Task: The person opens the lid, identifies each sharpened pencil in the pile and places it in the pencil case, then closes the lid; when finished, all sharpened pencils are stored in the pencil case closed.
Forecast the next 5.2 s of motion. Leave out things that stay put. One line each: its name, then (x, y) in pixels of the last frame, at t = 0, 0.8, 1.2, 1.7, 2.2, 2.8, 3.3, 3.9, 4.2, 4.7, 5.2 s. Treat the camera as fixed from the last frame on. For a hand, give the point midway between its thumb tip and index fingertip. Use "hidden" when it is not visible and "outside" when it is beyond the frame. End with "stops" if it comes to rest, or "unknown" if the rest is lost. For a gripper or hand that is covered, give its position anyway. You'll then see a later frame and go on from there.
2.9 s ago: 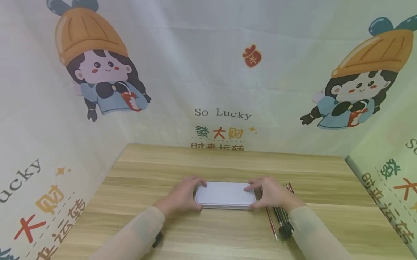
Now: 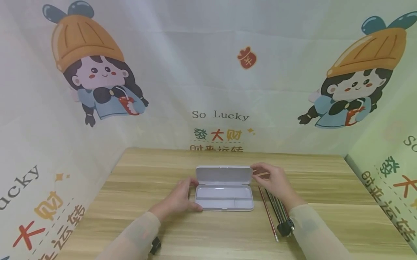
right hand: (244, 169) (242, 166) (243, 166) (256, 171) (271, 176) (280, 183) (281, 192) (279, 192) stops

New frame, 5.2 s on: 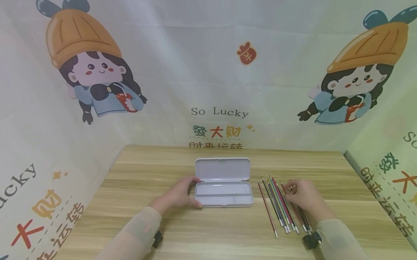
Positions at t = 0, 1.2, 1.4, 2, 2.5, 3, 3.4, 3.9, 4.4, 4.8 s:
red striped pencil: (296, 206) (281, 191) (273, 192) (252, 189) (241, 187) (229, 188) (224, 189) stops
right hand: (275, 189) (256, 186) (250, 187) (233, 185) (222, 184) (211, 185) (207, 186) (211, 185) (219, 187) (232, 188)

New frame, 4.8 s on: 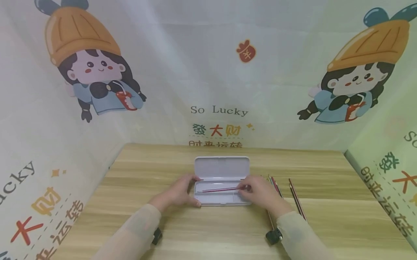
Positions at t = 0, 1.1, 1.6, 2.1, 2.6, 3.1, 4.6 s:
dark blue pencil: hidden (287, 206) (287, 206) (288, 206) (290, 205) (293, 203) (268, 192)
right hand: (232, 187) (259, 188) (269, 191) (271, 191) (271, 190) (272, 189) (250, 184)

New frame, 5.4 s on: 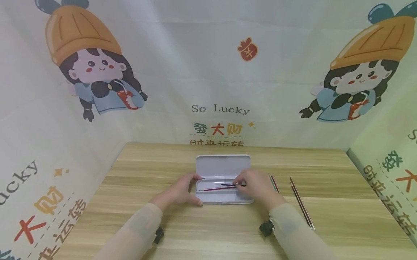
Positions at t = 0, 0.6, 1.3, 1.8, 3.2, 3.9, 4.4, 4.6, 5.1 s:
dark blue pencil: (244, 186) (231, 185) (226, 186) stops
right hand: (229, 181) (217, 182) (213, 183) (217, 184) (255, 186) (265, 188) stops

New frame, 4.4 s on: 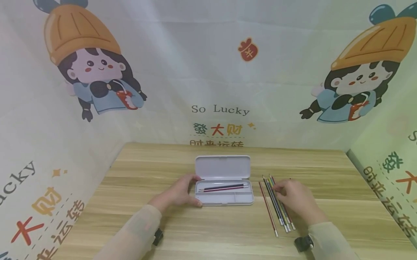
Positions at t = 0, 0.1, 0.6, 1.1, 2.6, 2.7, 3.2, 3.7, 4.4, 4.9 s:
teal striped pencil: (281, 202) (281, 202) (282, 201) (283, 200) (279, 194) (277, 193) (271, 192) (262, 193) (251, 190) (240, 187)
right hand: (265, 188) (266, 188) (266, 187) (266, 187) (263, 183) (262, 183) (257, 186) (247, 186) (236, 185) (228, 182)

